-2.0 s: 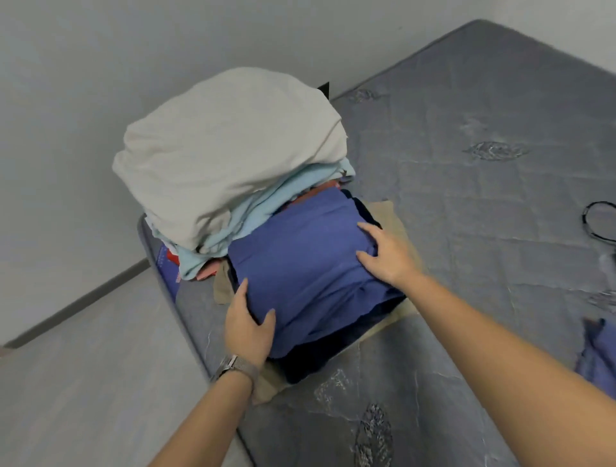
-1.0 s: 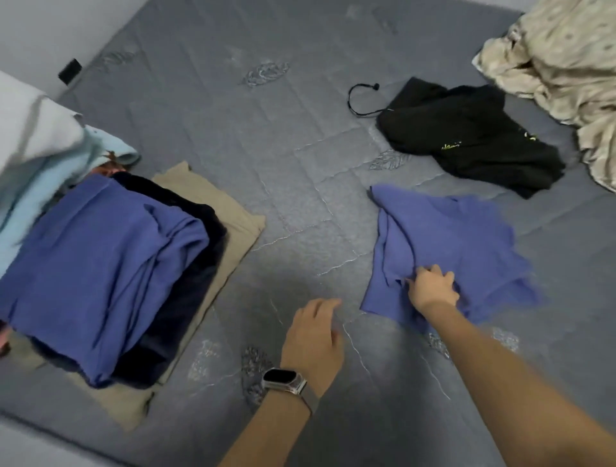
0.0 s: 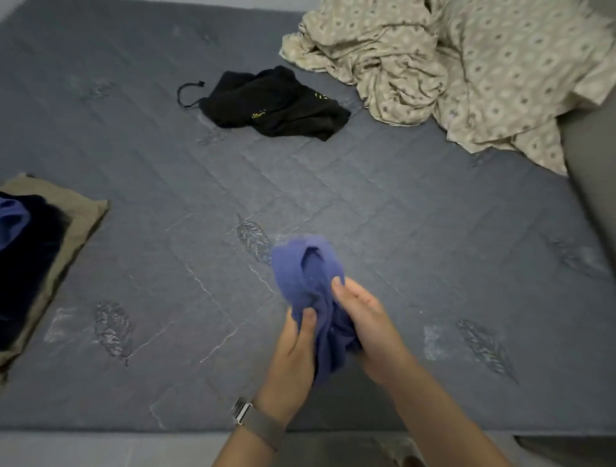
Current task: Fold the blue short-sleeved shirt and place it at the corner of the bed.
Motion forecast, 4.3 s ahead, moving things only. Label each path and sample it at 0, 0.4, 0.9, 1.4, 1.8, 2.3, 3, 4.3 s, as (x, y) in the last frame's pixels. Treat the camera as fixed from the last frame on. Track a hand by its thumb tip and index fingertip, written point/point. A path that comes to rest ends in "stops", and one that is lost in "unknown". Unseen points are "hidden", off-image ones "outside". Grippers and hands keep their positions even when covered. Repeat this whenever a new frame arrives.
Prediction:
blue short-sleeved shirt with leaf pattern: (314, 299) (503, 253) (481, 309) (496, 392) outside (489, 391) outside (435, 362)
left hand: (312, 302)/(320, 291) (353, 273)/(378, 266) (373, 319)/(354, 310) (336, 384)/(346, 388) (347, 419)/(357, 412) (397, 433)/(388, 397) (449, 417)/(429, 399) (319, 404)/(298, 353)
right hand: (326, 280)/(308, 294) (566, 242)/(559, 250) (459, 343)/(451, 316) (501, 339)/(492, 330) (518, 383)/(513, 381) (519, 366)/(535, 347) outside (504, 354)/(508, 354)

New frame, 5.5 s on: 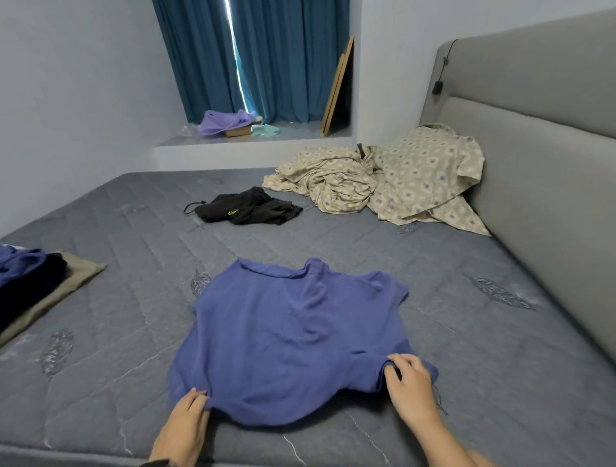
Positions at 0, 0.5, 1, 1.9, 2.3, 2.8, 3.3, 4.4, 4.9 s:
blue short-sleeved shirt with leaf pattern: (294, 337) (294, 343) (302, 367) (302, 338) (302, 341) (307, 337) (301, 347) (309, 347) (307, 351)
left hand: (214, 394)/(210, 395) (190, 422)/(205, 397) (191, 445)/(170, 462) (245, 362)/(238, 341) (183, 378)/(177, 387) (181, 386)/(176, 389) (198, 368)/(189, 360) (250, 290)/(251, 279) (234, 288)/(233, 284)
right hand: (388, 370)/(385, 364) (409, 378)/(395, 377) (395, 425)/(396, 461) (346, 371)/(352, 360) (398, 371)/(423, 372) (427, 371)/(432, 362) (394, 395)/(400, 351) (358, 282)/(365, 283) (388, 288)/(391, 283)

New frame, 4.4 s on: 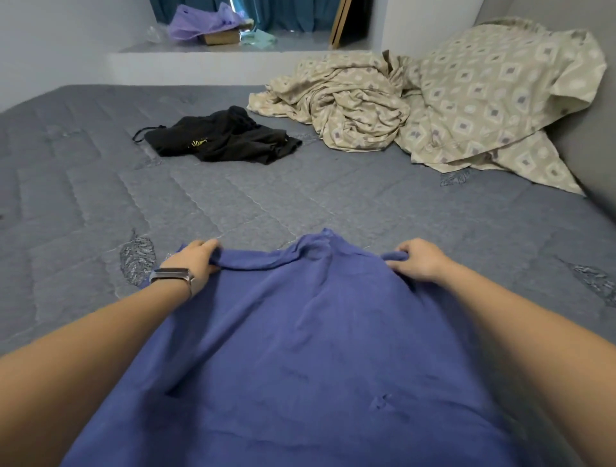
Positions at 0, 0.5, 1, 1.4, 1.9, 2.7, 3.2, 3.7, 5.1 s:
blue short-sleeved shirt with leaf pattern: (303, 361) (299, 375) (284, 404) (302, 402) (296, 407) (226, 410) (136, 419) (162, 387) outside
left hand: (214, 266)/(217, 248) (187, 264)/(186, 257) (143, 312)/(146, 309) (287, 316)/(295, 286) (313, 323)/(298, 280) (329, 408)/(347, 399) (30, 443)/(42, 426) (50, 437)/(19, 444) outside
right hand: (385, 263)/(395, 265) (434, 277)/(446, 273) (456, 329)/(468, 337) (359, 324)/(357, 287) (399, 330)/(401, 319) (364, 273)/(371, 272) (94, 278)/(105, 284) (248, 354)/(294, 355) outside

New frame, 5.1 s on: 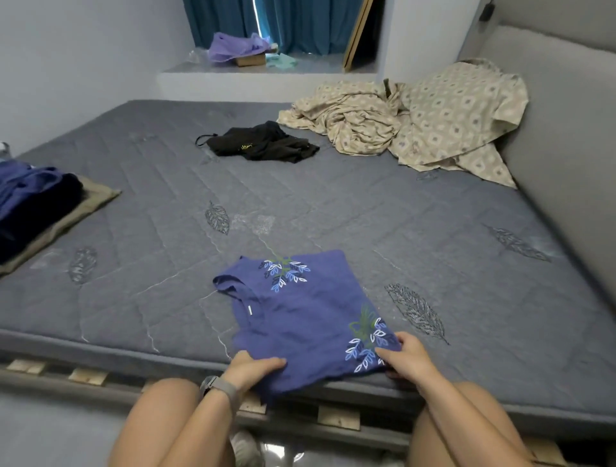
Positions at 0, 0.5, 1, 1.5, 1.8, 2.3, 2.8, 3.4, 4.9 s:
blue short-sleeved shirt with leaf pattern: (308, 318) (308, 327) (310, 313) (309, 208) (307, 295) (313, 296) (309, 298) (256, 267) outside
left hand: (291, 366)/(276, 355) (261, 306)/(254, 325) (274, 273)/(277, 275) (269, 210)/(272, 217) (256, 309)/(239, 320) (273, 279)/(247, 261) (280, 284)/(253, 293) (185, 255)/(191, 252) (67, 169)/(68, 163)
right hand: (375, 351)/(383, 346) (353, 295)/(361, 314) (346, 259)/(346, 269) (364, 203)/(358, 200) (365, 319)/(383, 321) (356, 263)/(359, 246) (339, 290)/(348, 299) (288, 230)/(282, 237) (161, 162)/(163, 163)

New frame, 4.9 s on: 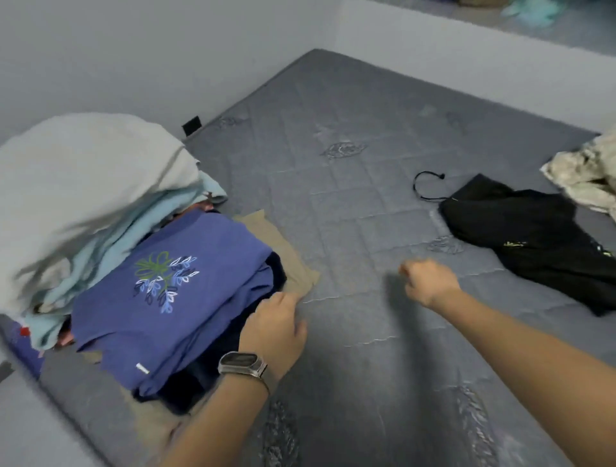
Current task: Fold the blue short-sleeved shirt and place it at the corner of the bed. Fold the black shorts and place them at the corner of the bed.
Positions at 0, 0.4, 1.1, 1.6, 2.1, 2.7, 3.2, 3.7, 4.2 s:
black shorts with yellow print: (529, 236) (536, 234) (531, 253) (450, 322) (406, 414) (396, 404) outside outside outside
left hand: (304, 312)/(300, 287) (425, 306)/(415, 282) (472, 291)/(446, 276) (412, 335)/(381, 327) outside outside outside outside outside
right hand: (411, 282)/(403, 271) (522, 255)/(524, 215) (494, 283)/(495, 282) (403, 384)/(410, 382) outside/(376, 456) outside/(371, 461) outside outside outside

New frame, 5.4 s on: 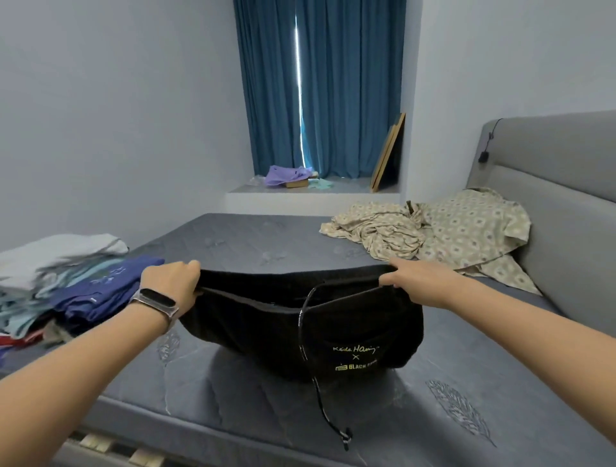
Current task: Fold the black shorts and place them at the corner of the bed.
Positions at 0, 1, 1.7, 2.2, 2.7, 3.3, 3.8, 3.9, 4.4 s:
black shorts with yellow print: (303, 323) (373, 269) (386, 243) (369, 308) (354, 364) (355, 367) (331, 354) (322, 352) (317, 360)
left hand: (201, 277)/(195, 258) (283, 187)/(259, 184) (290, 150)/(296, 152) unknown
right hand: (406, 279)/(378, 285) (506, 162)/(507, 164) (494, 150)/(488, 151) unknown

